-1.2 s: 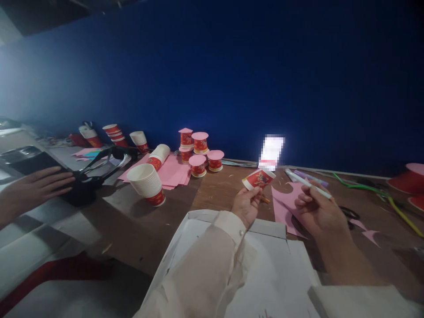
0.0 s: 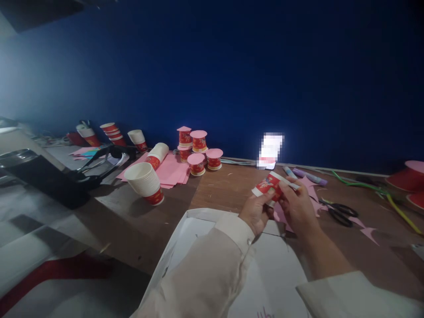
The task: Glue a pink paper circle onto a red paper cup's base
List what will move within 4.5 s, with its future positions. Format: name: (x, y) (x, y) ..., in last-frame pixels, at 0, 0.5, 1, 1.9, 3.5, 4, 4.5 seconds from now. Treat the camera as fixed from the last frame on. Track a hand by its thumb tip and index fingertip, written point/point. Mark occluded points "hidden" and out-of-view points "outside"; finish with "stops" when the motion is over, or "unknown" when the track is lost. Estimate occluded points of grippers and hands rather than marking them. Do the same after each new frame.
red paper cup: (269, 186) (260, 185) (255, 181) (253, 178) (265, 180) stops
white marker with orange end: (286, 182) (320, 182) (322, 182) (319, 185) (308, 197) stops
left hand: (277, 189)/(272, 188) (268, 184)/(261, 187) (272, 186)/(262, 190) (267, 185)/(261, 190) (273, 184)/(273, 186) (275, 185)/(274, 188) (275, 185)/(274, 189)
right hand: (281, 180)/(288, 177) (317, 181)/(320, 173) (307, 184)/(311, 172) (307, 185)/(308, 179) (291, 187)/(290, 185) stops

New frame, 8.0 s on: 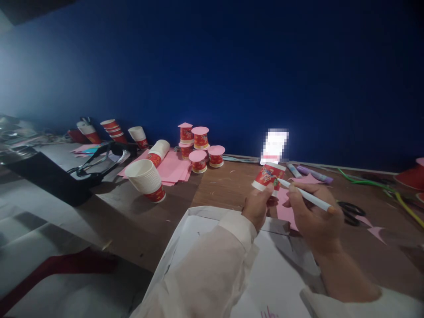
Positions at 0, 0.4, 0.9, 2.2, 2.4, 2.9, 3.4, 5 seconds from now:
red paper cup: (268, 178) (268, 179) (268, 178) (283, 186) (288, 186) (298, 187) (290, 187) (283, 184)
white marker with orange end: (307, 195) (306, 195) (306, 195) (315, 190) (318, 194) hidden hidden (306, 188)
left hand: (276, 182)/(276, 185) (275, 181)/(276, 186) (277, 182)/(276, 187) (292, 199)/(289, 187) (301, 207)/(299, 191) (280, 184)/(286, 190) (272, 185)/(277, 187) (273, 181)/(277, 179)
right hand: (291, 187)/(291, 184) (290, 187)/(291, 184) (291, 187)/(292, 185) (300, 175)/(291, 172) (302, 174)/(292, 175) (313, 174)/(300, 174) (309, 174)/(296, 173) (289, 182)/(291, 174)

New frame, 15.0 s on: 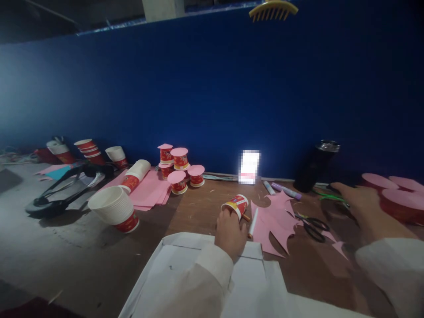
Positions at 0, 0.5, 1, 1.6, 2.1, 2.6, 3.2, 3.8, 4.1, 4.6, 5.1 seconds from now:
red paper cup: (237, 207) (236, 207) (237, 206) (230, 198) (231, 200) (234, 196) (259, 210) (252, 208) (239, 197) (240, 197) (243, 198)
white marker with orange end: (254, 222) (254, 222) (254, 222) (254, 222) (254, 226) (290, 203) (288, 214) (286, 209) (271, 218) (264, 224) (264, 220)
left hand: (243, 223)/(241, 208) (243, 223)/(242, 208) (243, 221)/(242, 207) (236, 205)/(235, 203) (229, 202)/(227, 201) (236, 203)/(232, 198) (265, 233)/(265, 211) (257, 218)/(253, 214) (245, 206)/(241, 207) (247, 204)/(243, 213) (249, 206)/(246, 216)

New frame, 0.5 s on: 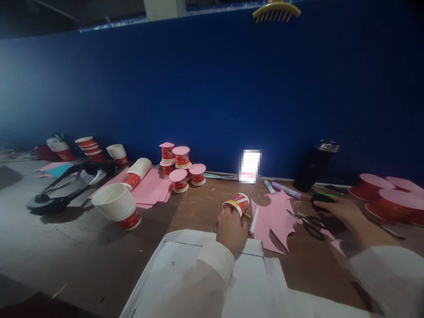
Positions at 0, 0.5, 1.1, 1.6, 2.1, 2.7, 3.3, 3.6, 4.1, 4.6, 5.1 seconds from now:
red paper cup: (237, 205) (238, 204) (231, 196) (232, 198) (235, 194) (261, 208) (254, 205) (240, 195) (241, 195) (245, 196) (245, 196)
white marker with orange end: (254, 220) (254, 220) (254, 220) (255, 224) (291, 201) (289, 212) (287, 207) (273, 215) (265, 222) (266, 218) (265, 217)
left hand: (244, 221)/(243, 206) (244, 218)/(243, 206) (237, 203)/(237, 201) (231, 200)/(229, 199) (238, 200)/(234, 196) (266, 230)/(266, 208) (258, 215)/(254, 211) (247, 203)/(243, 205) (248, 201)/(244, 211) (251, 203)/(248, 214) (251, 205)/(248, 213)

